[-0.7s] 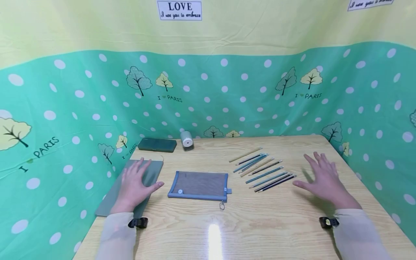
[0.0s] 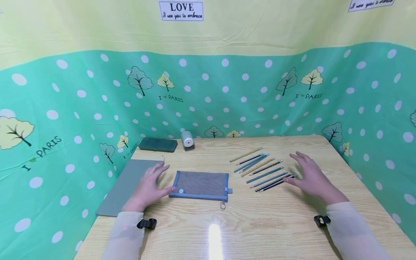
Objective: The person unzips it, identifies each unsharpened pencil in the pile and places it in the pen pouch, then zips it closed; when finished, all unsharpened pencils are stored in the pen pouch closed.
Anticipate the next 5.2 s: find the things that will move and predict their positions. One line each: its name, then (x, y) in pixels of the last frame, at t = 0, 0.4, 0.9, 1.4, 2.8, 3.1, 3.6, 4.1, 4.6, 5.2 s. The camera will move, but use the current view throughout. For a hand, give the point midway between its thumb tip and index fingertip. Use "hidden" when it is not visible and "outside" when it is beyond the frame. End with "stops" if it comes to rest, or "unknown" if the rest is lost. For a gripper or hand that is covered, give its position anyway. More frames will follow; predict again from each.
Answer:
blue mesh zipper pen pouch: (200, 185) (200, 185) (200, 185) (200, 185) (197, 180) stops
left hand: (168, 178) (173, 182) (178, 188) (180, 195) (173, 181) (172, 179) (171, 179) (170, 174) (180, 179) (195, 184)
right hand: (287, 167) (274, 165) (256, 165) (238, 170) (223, 183) (220, 186) (219, 182) stops

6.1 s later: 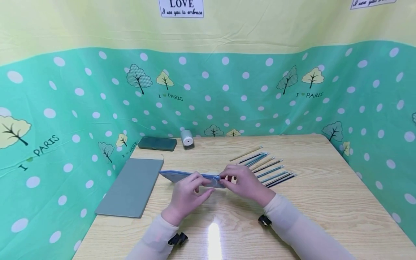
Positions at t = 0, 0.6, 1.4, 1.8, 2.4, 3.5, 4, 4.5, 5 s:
blue mesh zipper pen pouch: (193, 178) (192, 178) (192, 180) (192, 181) (198, 180) (203, 177) (203, 176) (201, 179) (202, 183)
left hand: (209, 188) (207, 188) (207, 185) (202, 184) (190, 182) (163, 178) (158, 178) (159, 182) (160, 192)
right hand: (216, 182) (216, 183) (217, 184) (218, 184) (223, 181) (231, 178) (230, 179) (228, 178) (229, 182)

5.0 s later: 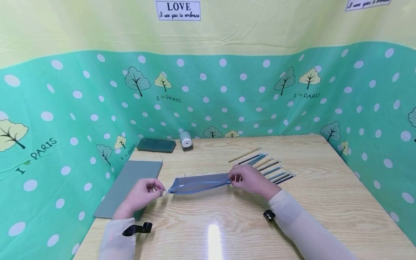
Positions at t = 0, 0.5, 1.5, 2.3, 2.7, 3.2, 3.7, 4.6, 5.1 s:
left hand: (159, 193) (162, 203) (163, 214) (172, 200) (182, 199) (183, 205) (182, 204) (179, 195) (175, 191)
right hand: (228, 183) (231, 193) (228, 195) (231, 185) (239, 175) (248, 165) (252, 163) (254, 162) (255, 158)

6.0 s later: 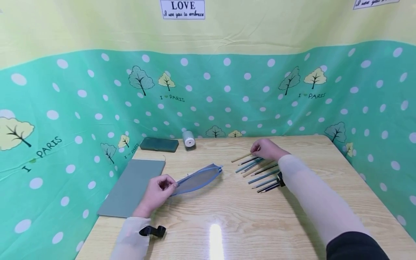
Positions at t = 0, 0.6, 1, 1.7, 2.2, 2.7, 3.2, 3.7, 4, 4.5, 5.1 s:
yellow unsharpened pencil: (248, 155) (248, 155) (248, 156) (248, 150) (249, 150) (247, 155) (240, 160) (233, 165) (228, 170) (221, 180) (215, 187)
left hand: (173, 187) (172, 186) (172, 186) (174, 186) (175, 185) (176, 185) (179, 187) (181, 188) (183, 189) (186, 190) (188, 191)
right hand: (250, 154) (248, 155) (248, 155) (249, 150) (250, 150) (249, 155) (241, 161) (233, 166) (230, 170) (221, 179) (215, 185)

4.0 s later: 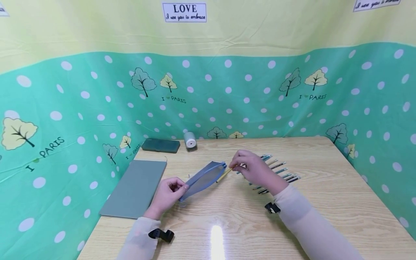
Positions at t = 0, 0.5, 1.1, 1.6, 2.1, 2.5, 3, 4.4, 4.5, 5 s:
yellow unsharpened pencil: (229, 170) (222, 180) (216, 187) (216, 186) (210, 187) (208, 187) (208, 187) (210, 179) stops
right hand: (230, 170) (222, 179) (216, 185) (215, 185) (211, 185) (209, 186) (208, 187) (214, 181) (215, 180) (219, 173)

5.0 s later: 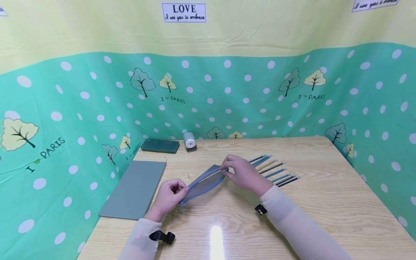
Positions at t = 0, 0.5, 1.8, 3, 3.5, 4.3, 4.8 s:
blue unsharpened pencil: (255, 164) (255, 164) (255, 164) (252, 164) (252, 164) (250, 158) (244, 162)
right hand: (219, 173) (229, 164) (252, 157) (251, 164) (252, 165) (252, 160) (247, 162)

